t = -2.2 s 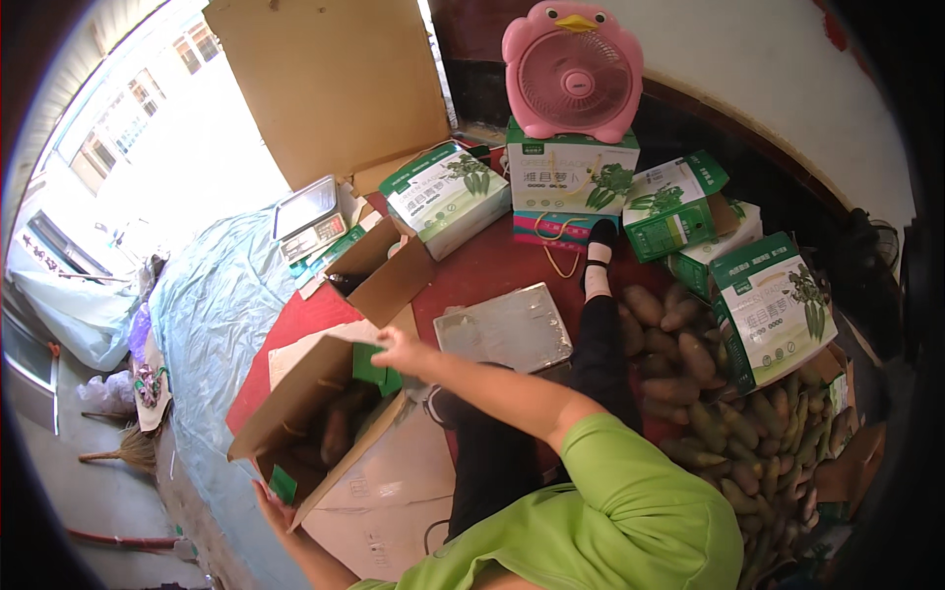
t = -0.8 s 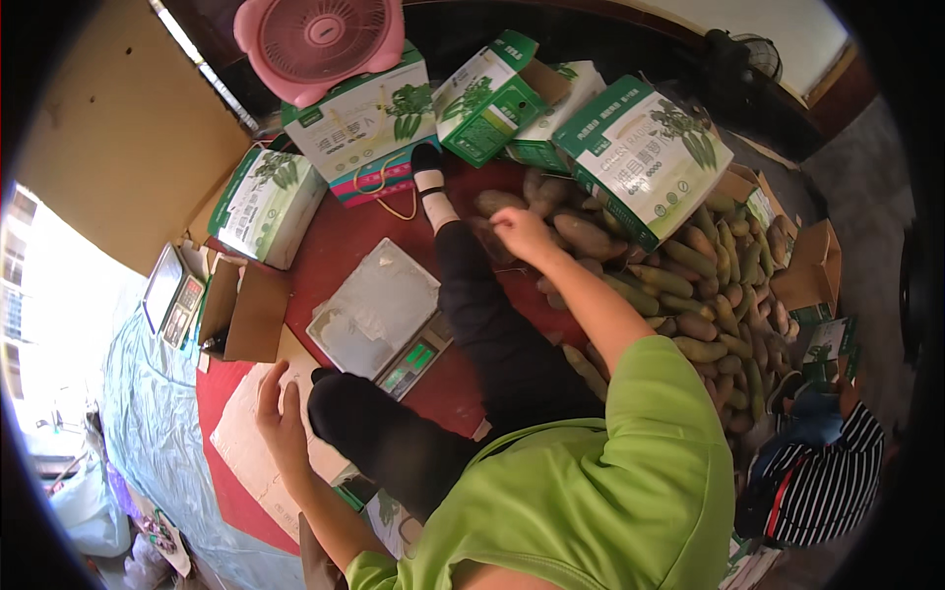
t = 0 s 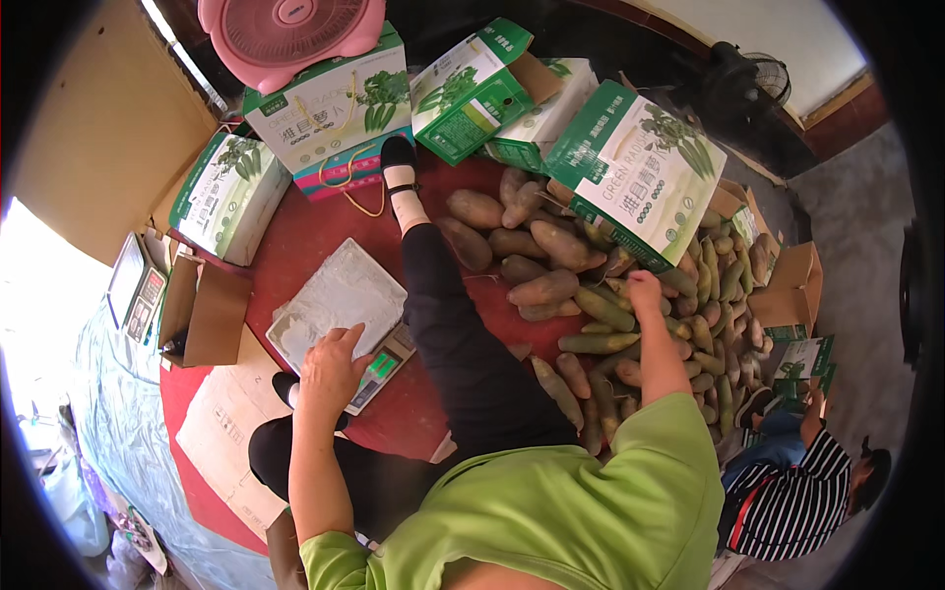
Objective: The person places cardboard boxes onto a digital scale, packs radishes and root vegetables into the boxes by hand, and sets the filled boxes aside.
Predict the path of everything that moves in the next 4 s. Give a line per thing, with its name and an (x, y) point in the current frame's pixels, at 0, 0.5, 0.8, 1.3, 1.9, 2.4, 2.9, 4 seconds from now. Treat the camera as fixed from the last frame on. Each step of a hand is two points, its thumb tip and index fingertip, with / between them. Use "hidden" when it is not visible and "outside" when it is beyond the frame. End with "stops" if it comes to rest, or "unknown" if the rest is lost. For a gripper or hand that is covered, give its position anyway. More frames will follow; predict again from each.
green and white carton with yellow handles: (638, 174) (632, 171) (632, 168) (665, 183) (689, 223) (443, 182) (207, 340) (323, 321)
left hand: (366, 360)/(357, 327) (361, 368)/(350, 335) (362, 368)/(349, 336) (364, 365)/(350, 329) (359, 360)/(343, 327) (321, 331)/(254, 282) (257, 374)/(258, 356) (322, 365)/(313, 335)
right hand: (626, 278)/(628, 270) (552, 214)/(559, 192) (558, 219)/(570, 195) (653, 215)/(674, 199) (761, 186)/(760, 175) (584, 111)/(558, 75) (332, 197)/(305, 188) (526, 337)/(522, 333)

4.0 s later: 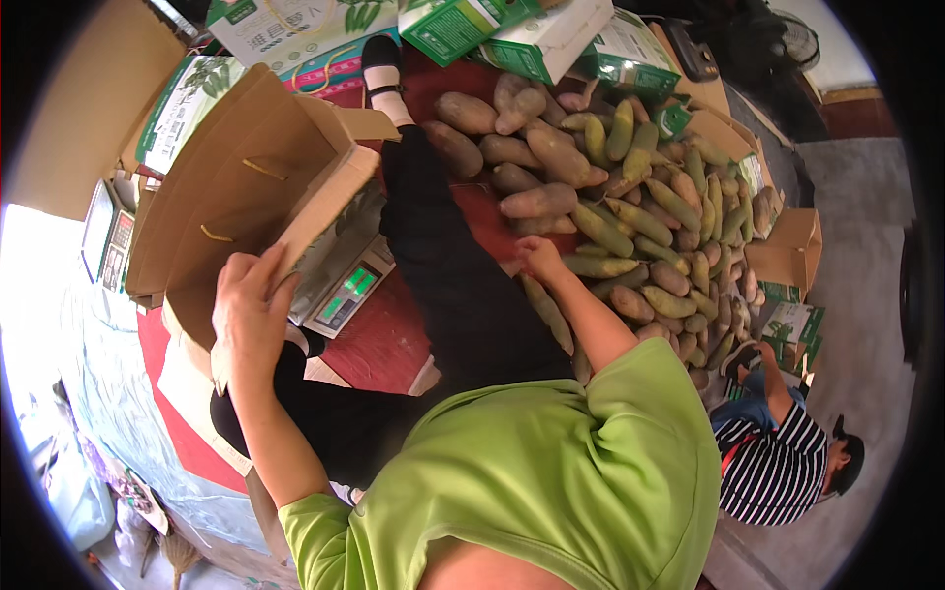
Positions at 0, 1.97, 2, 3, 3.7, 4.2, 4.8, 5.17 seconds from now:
green and white carton with yellow handles: (258, 221) (249, 247) (249, 244) (279, 222) (288, 216) (262, 223) (255, 240) (251, 247)
long green radish: (546, 310) (290, 104) (266, 124) hidden hidden (314, 208) stops
plump tan radish: (632, 304) (632, 304) (632, 304) (632, 304) (632, 304) (613, 302) (585, 262) (415, 93)
left hand: (284, 284)/(274, 249) (265, 301)/(274, 270) (265, 301)/(275, 269) (284, 301)/(283, 249) (289, 301)/(284, 248) (292, 300)/(286, 246) (284, 297)/(284, 260) (289, 297)/(287, 274)
right hand: (518, 251)/(513, 247) (370, 142)/(346, 77) (339, 154)/(309, 94) (566, 256)/(565, 247) (612, 305)/(613, 282) (610, 306)/(614, 297) (597, 252)/(609, 229) (495, 94)/(506, 36)

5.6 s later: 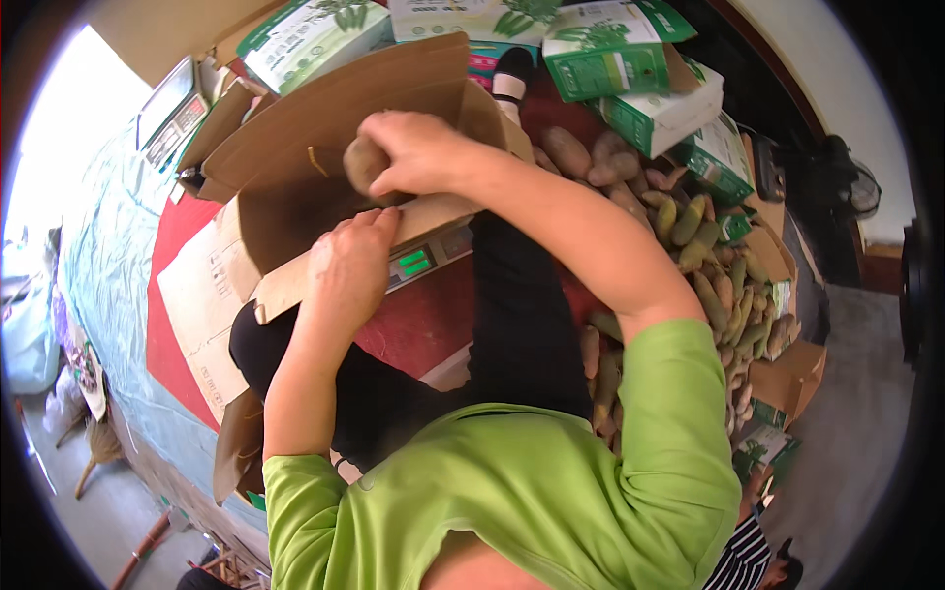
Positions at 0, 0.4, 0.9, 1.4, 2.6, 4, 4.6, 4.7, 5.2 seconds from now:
green and white carton with yellow handles: (362, 177) (369, 177) (396, 168) (401, 166) (370, 178) (392, 175) (394, 174) (394, 174) (386, 170)
plump tan radish: (368, 164) hidden hidden hidden (331, 216) stops
short dark green-brown radish: hidden hidden hidden (612, 365) (612, 281) hidden hidden hidden hidden
thick green radish: hidden hidden hidden hidden hidden (607, 407) (606, 408) (604, 405) (623, 330)
left hand: (376, 240)/(389, 214) (361, 237)/(382, 205) (368, 238)/(394, 197) (374, 228)/(390, 193) (380, 241)/(394, 208) (373, 227)/(395, 190) unknown
right hand: (380, 187)/(373, 142) (437, 136)/(430, 109) (608, 288)/(611, 283) (605, 367)/(609, 357) (622, 278)/(643, 263) (625, 311)/(629, 302) (610, 386)/(615, 386) (611, 379)/(610, 387) (650, 307)/(641, 318)

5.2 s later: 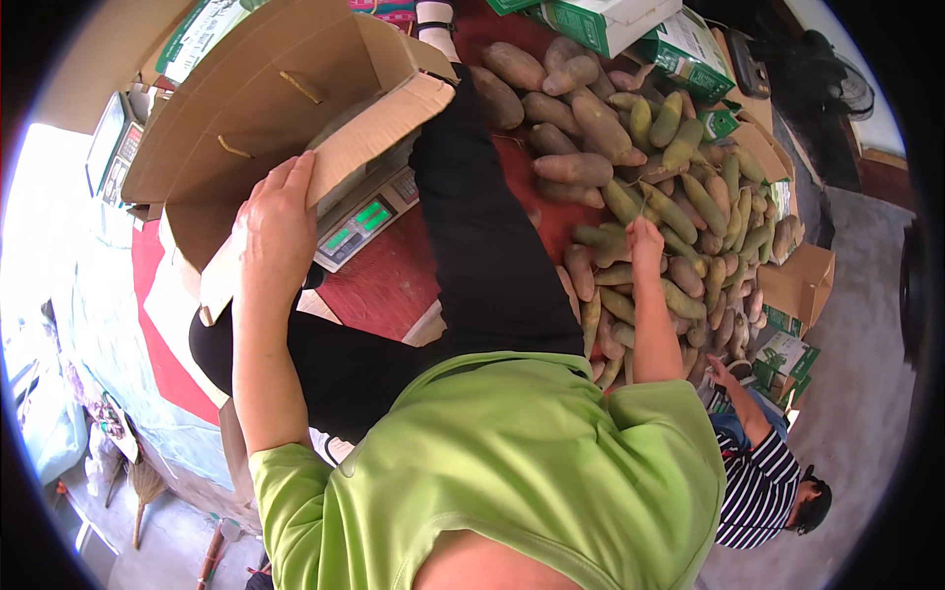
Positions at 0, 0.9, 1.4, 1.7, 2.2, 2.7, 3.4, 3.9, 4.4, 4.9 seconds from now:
green and white carton with yellow handles: (288, 133) (278, 143) (288, 144) (293, 138) (296, 137) (305, 127) (272, 147) (263, 158) (272, 154) (295, 145)
thick green radish: (611, 246) (308, 37) hidden hidden hidden hidden (346, 124) stops
small reddish-brown radish: (579, 271) (579, 271) (579, 271) (579, 271) (575, 270) (575, 260) (588, 186) outside (269, 178) (269, 178)
left hand: (298, 199)/(306, 150) (301, 201)/(309, 153) (296, 201)/(309, 151) (294, 201)/(305, 154) (299, 194)/(302, 152) (294, 202)/(306, 146) (361, 204)/(370, 153) (388, 202)/(402, 144) (380, 203)/(408, 148) (374, 193)/(395, 138)
right hand: (639, 218)/(631, 231) outside outside/(341, 2) (573, 115)/(567, 113) (578, 263)/(593, 247) (563, 272)/(583, 244) (590, 193)/(614, 171) (374, 18)/outside (497, 52)/(494, 33) (579, 256)/(577, 252)

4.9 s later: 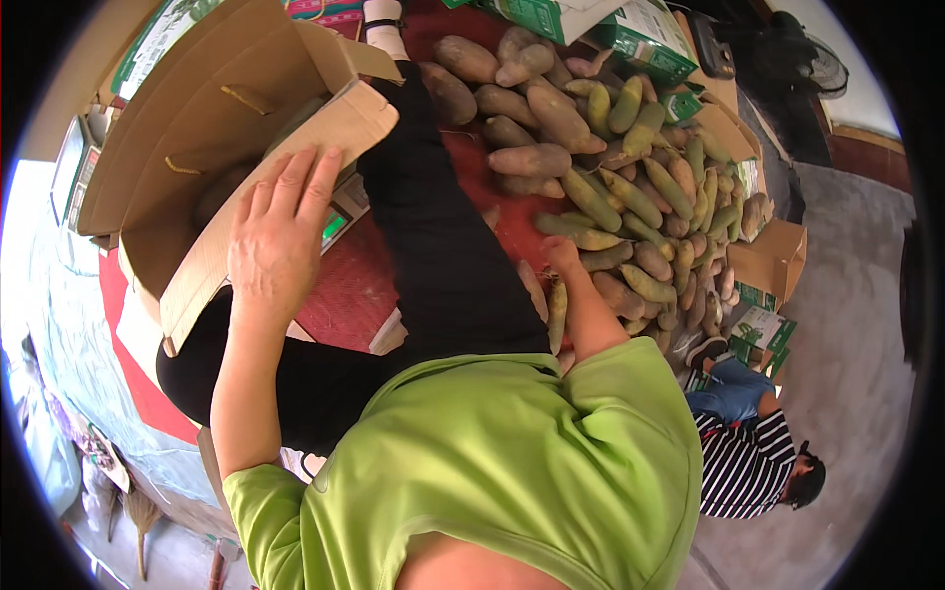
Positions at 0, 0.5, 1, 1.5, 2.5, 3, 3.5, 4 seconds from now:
green and white carton with yellow handles: (239, 162) (249, 151) (247, 149) (242, 146) (229, 154) (235, 149) (247, 142) (250, 133)
large pinkish-brown radish: (529, 161) (529, 161) (538, 160) (538, 172) outside (298, 97) stops
right hand: (545, 248)/(543, 244) (501, 253)/(504, 249) (503, 176)/(499, 152) (520, 179)/(514, 167) (401, 17)/outside (495, 152)/(498, 140) (549, 218)/(560, 205) (586, 230)/(606, 195)

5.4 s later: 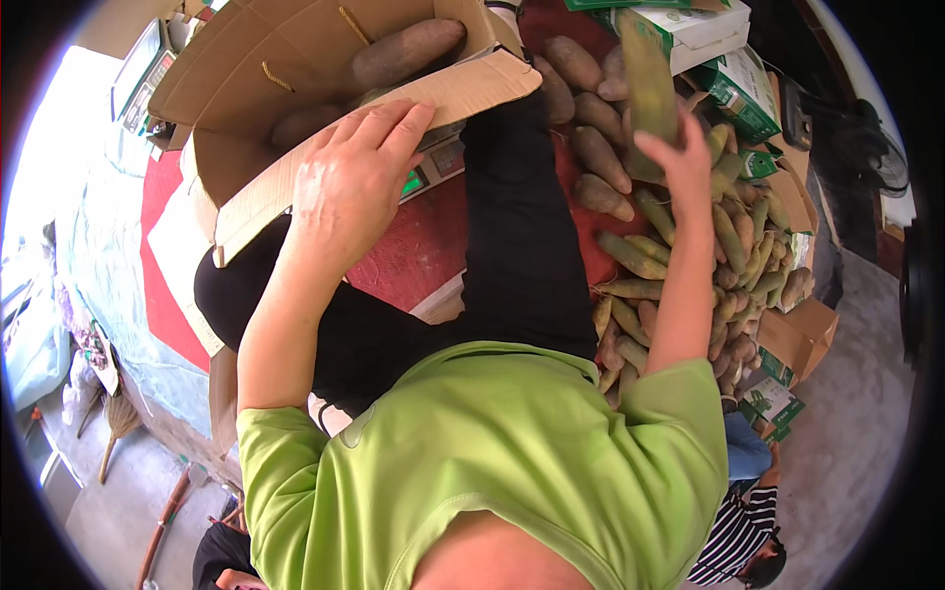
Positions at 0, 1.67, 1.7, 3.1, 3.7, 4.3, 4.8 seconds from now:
green and white carton with yellow handles: (340, 96) (332, 105) (334, 101) (260, 106) (140, 244) (207, 331) (176, 344)
small reddish-brown radish: (306, 125) (306, 125) (306, 125) (306, 125) (188, 222) (226, 337) hidden
large pinkish-brown radish: (408, 52) (408, 52) (408, 52) (408, 52) (215, 163) (226, 298) hidden
tapered green radish: (650, 91) hidden hidden (291, 124) (175, 237) hidden hidden
left hand: (413, 154)/(426, 108) (393, 132)/(390, 98) (390, 131)/(386, 97) (240, 184)/(234, 182) (145, 356)/(142, 354) (209, 419)/(209, 416) (178, 324)/(174, 311)
right hand: (640, 136)/(660, 108) (584, 233)/(585, 229) (584, 228)/(585, 223) outside (113, 139)/(118, 126) (192, 217)/(198, 208) (485, 53)/(489, 55)

